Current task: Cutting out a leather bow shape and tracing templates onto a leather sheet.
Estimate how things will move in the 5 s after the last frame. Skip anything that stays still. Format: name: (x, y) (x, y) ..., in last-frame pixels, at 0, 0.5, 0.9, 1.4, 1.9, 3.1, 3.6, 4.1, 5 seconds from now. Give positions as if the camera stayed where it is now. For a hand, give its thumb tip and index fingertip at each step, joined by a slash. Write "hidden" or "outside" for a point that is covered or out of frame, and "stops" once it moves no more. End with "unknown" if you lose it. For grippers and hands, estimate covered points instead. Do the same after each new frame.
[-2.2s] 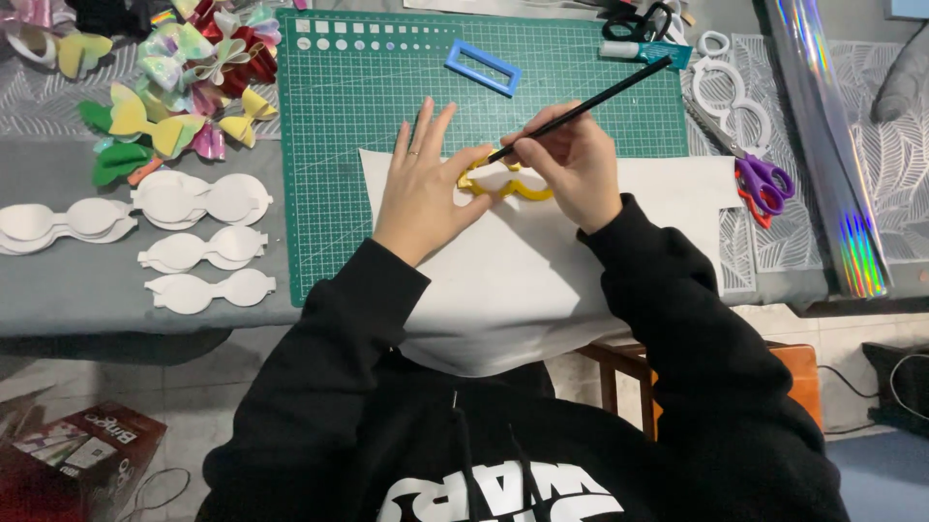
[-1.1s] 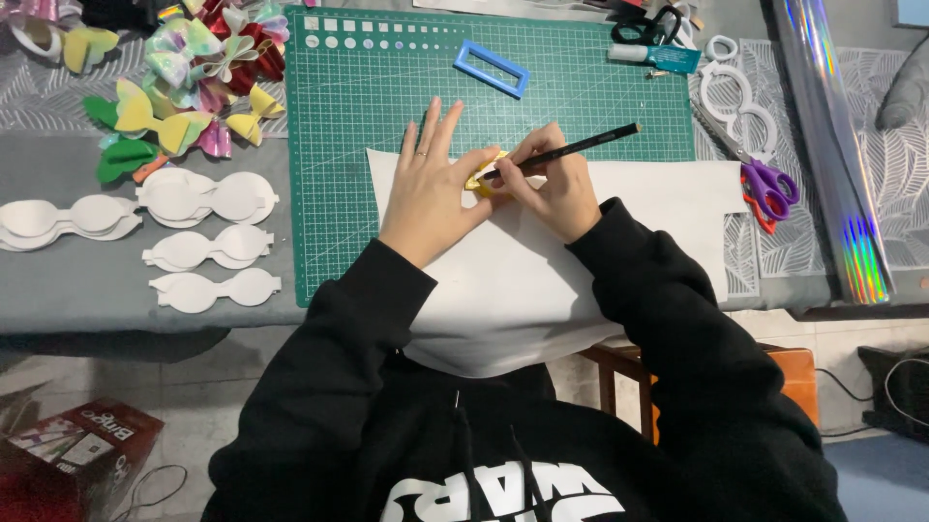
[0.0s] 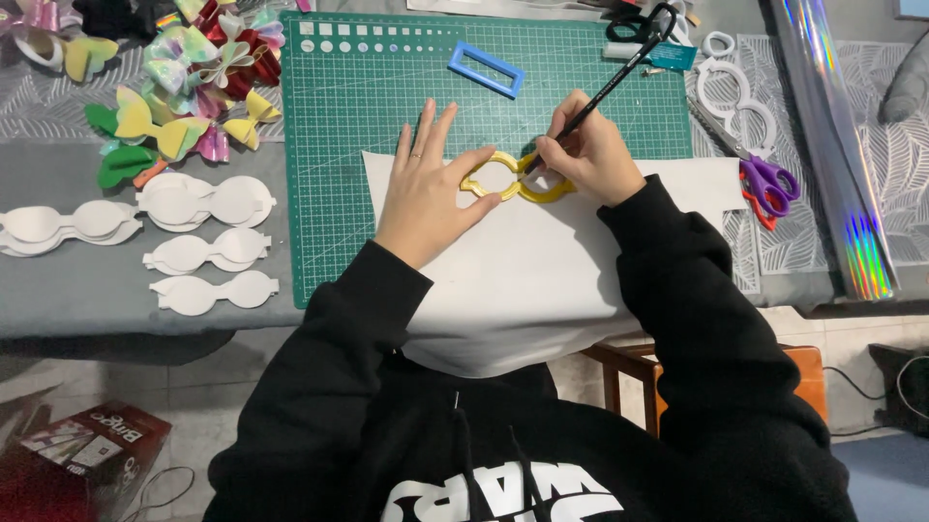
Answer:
black pencil: (589, 107) (590, 120) (566, 133) (579, 168) (601, 158) (643, 156) (631, 148) (608, 154) (631, 105)
right hand: (538, 142)/(557, 132) (529, 141)/(551, 133) (512, 152)/(530, 144) (526, 167)/(545, 157) (540, 163)/(563, 154) (581, 161)/(604, 154) (566, 160)/(587, 155) (550, 163)/(569, 157) (577, 144)/(596, 134)

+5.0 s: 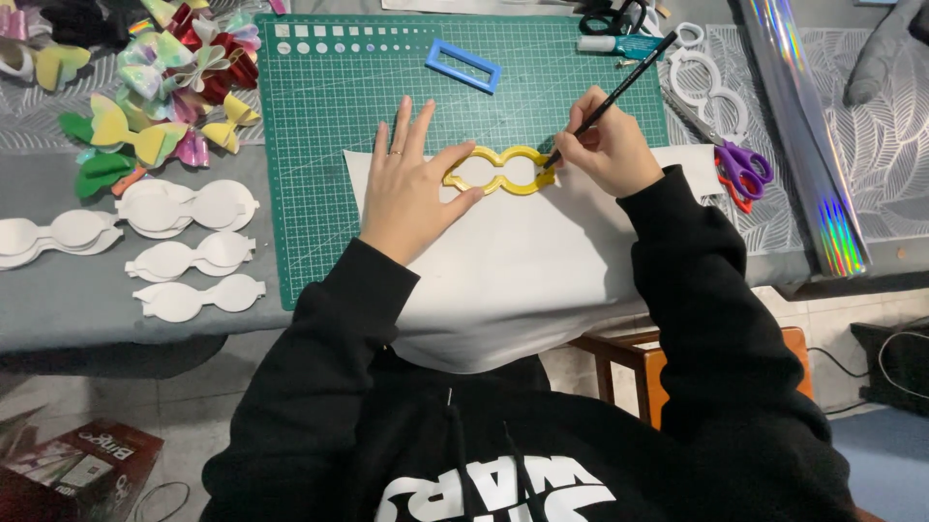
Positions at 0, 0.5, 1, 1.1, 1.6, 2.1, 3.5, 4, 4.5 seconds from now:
black pencil: (611, 99) (632, 112) (544, 174) (544, 173) (571, 90) outside outside outside outside
yellow bow template: (499, 171) (500, 170) (500, 165) (500, 162) (534, 98) stops
left hand: (483, 195)/(472, 149) (483, 194)/(472, 149) (491, 236)/(477, 181) (495, 290)/(481, 240) (466, 321)/(447, 267) (454, 322)/(436, 271) (463, 314)/(448, 267) stops
right hand: (559, 138)/(578, 128) (566, 137)/(574, 125) (506, 196)/(505, 141) (510, 193)/(508, 136) (517, 53)/(522, 52) outside outside outside outside

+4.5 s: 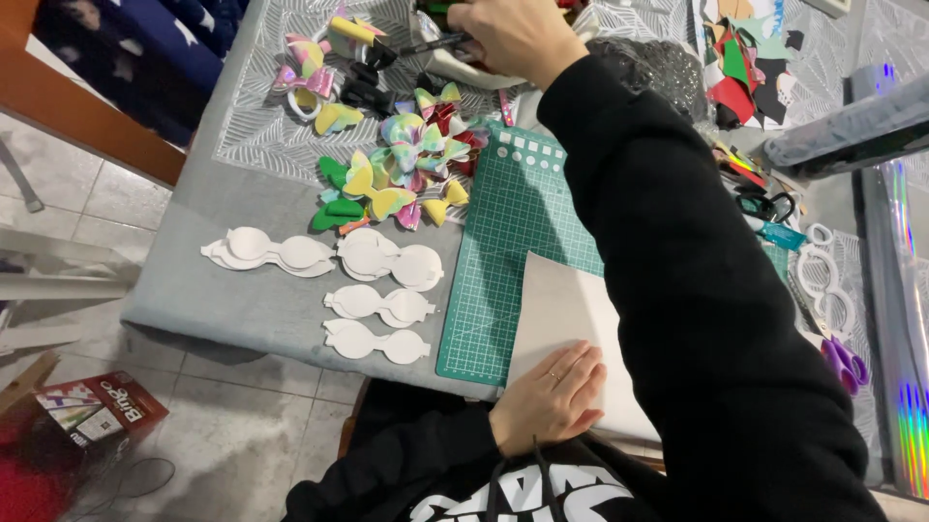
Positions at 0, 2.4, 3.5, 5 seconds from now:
black pencil: (436, 43) hidden (723, 338) (849, 384)
blue bow template: hidden hidden (616, 314) (760, 313)
white leather sheet: (570, 316) (570, 316) (570, 316) (622, 336)
left hand: (603, 412)/(601, 365) (600, 405)/(605, 362) (577, 376)/(582, 358) (548, 259)/(536, 234)
right hand: (467, 42)/(459, 18) (736, 101)/(734, 94) (686, 336)/(695, 299) (803, 363)/(826, 343)

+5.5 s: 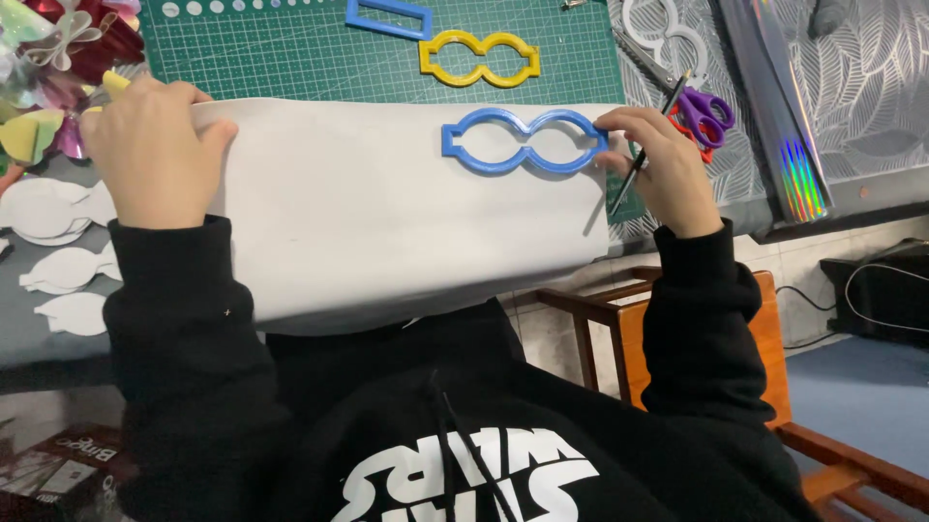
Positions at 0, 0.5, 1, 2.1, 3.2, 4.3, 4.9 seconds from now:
black pencil: (647, 145) (638, 140) (626, 127) (625, 133) (803, 142) (542, 85) (527, 124)
blue bow template: (524, 141) (516, 142) (500, 136) (504, 137) (502, 136) (485, 146) (495, 139)
left hand: (222, 131)/(192, 116) (449, 174)/(432, 99) (459, 172)/(442, 113) (462, 173)/(443, 115) (471, 172)/(451, 115) (467, 176)/(454, 118) (458, 171)/(452, 120)
right hand: (590, 162)/(600, 124) (581, 161)/(589, 125) (569, 155)/(573, 120) (572, 156)/(576, 119) (837, 119)/(783, 85) (488, 109)/(512, 92) (461, 129)/(486, 120)

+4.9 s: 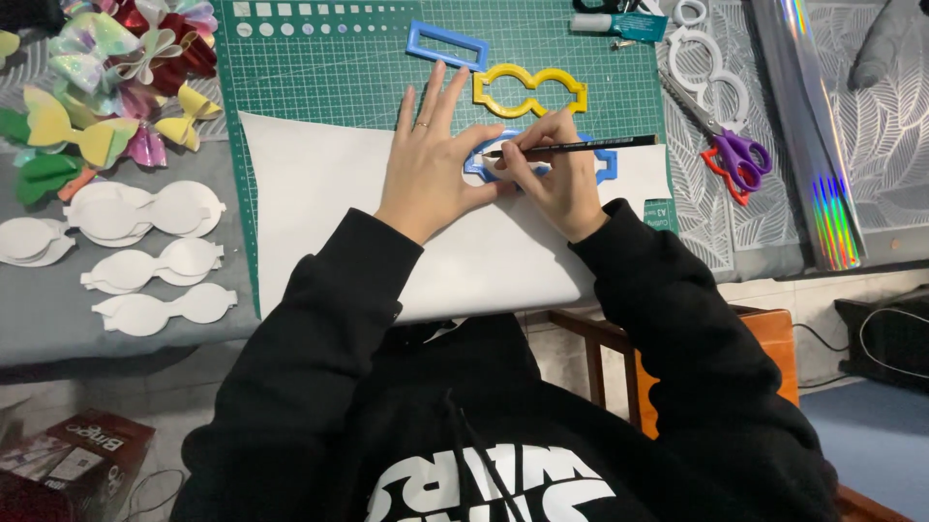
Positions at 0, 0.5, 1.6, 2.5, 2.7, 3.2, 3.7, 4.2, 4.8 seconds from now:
black pencil: (570, 146) (563, 146) (616, 88) (642, 93) (585, 120) (577, 123) (613, 157) (642, 132) (651, 118)
right hand: (505, 148)/(531, 141) (500, 151)/(524, 144) (556, 130)/(575, 119) (565, 115)/(587, 109) (521, 134)/(544, 124) (513, 137)/(533, 130) (552, 146)/(574, 144) (571, 138)/(593, 135) (583, 124)/(604, 122)

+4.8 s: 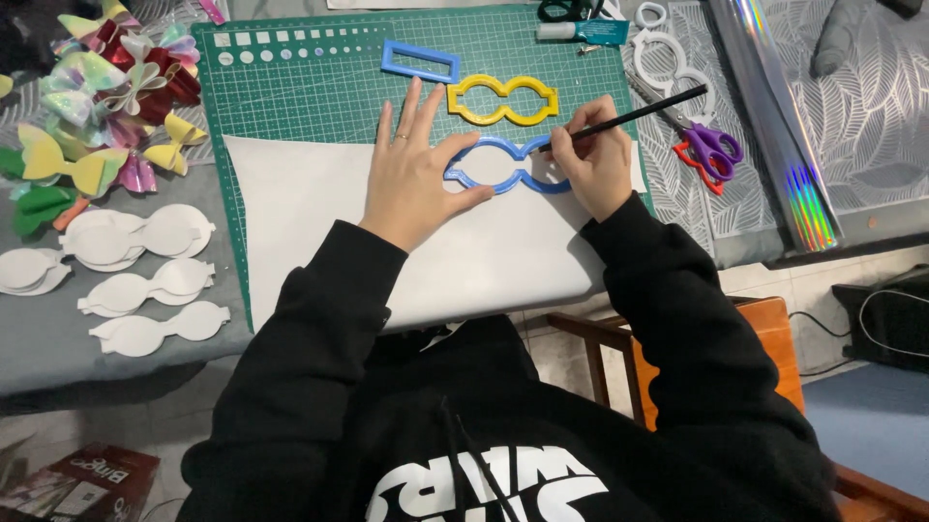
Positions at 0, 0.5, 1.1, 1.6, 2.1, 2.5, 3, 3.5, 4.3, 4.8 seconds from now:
black pencil: (621, 119) (661, 131) (667, 139) (623, 143) (640, 122) (652, 92) (657, 88) (672, 128) (613, 171) (685, 131)
blue bow template: (518, 165) (520, 164) (522, 165) (521, 162) (520, 162) (523, 162) (521, 162) (516, 160) (379, 218) (441, 266)
white leather sheet: (440, 244) (440, 244) (440, 244) (440, 244) (440, 244) (440, 244) (440, 244) (440, 244) (437, 241) (485, 221)
left hand: (492, 199)/(475, 144) (494, 196)/(476, 144) (496, 197)/(478, 144) (494, 197)/(477, 141) (495, 194)/(478, 142) (495, 195)/(477, 144) (493, 194)/(476, 143) (490, 197)/(471, 140) (367, 253)/(321, 196) (424, 301)/(394, 244)
right hand: (557, 129)/(577, 126) (592, 136)/(613, 135) (604, 147)/(624, 144) (557, 150)/(576, 145) (573, 153)/(594, 147) (591, 138)/(609, 130) (597, 131)/(615, 123) (671, 138)/(661, 120) (602, 182)/(631, 138) (663, 130)/(691, 98)

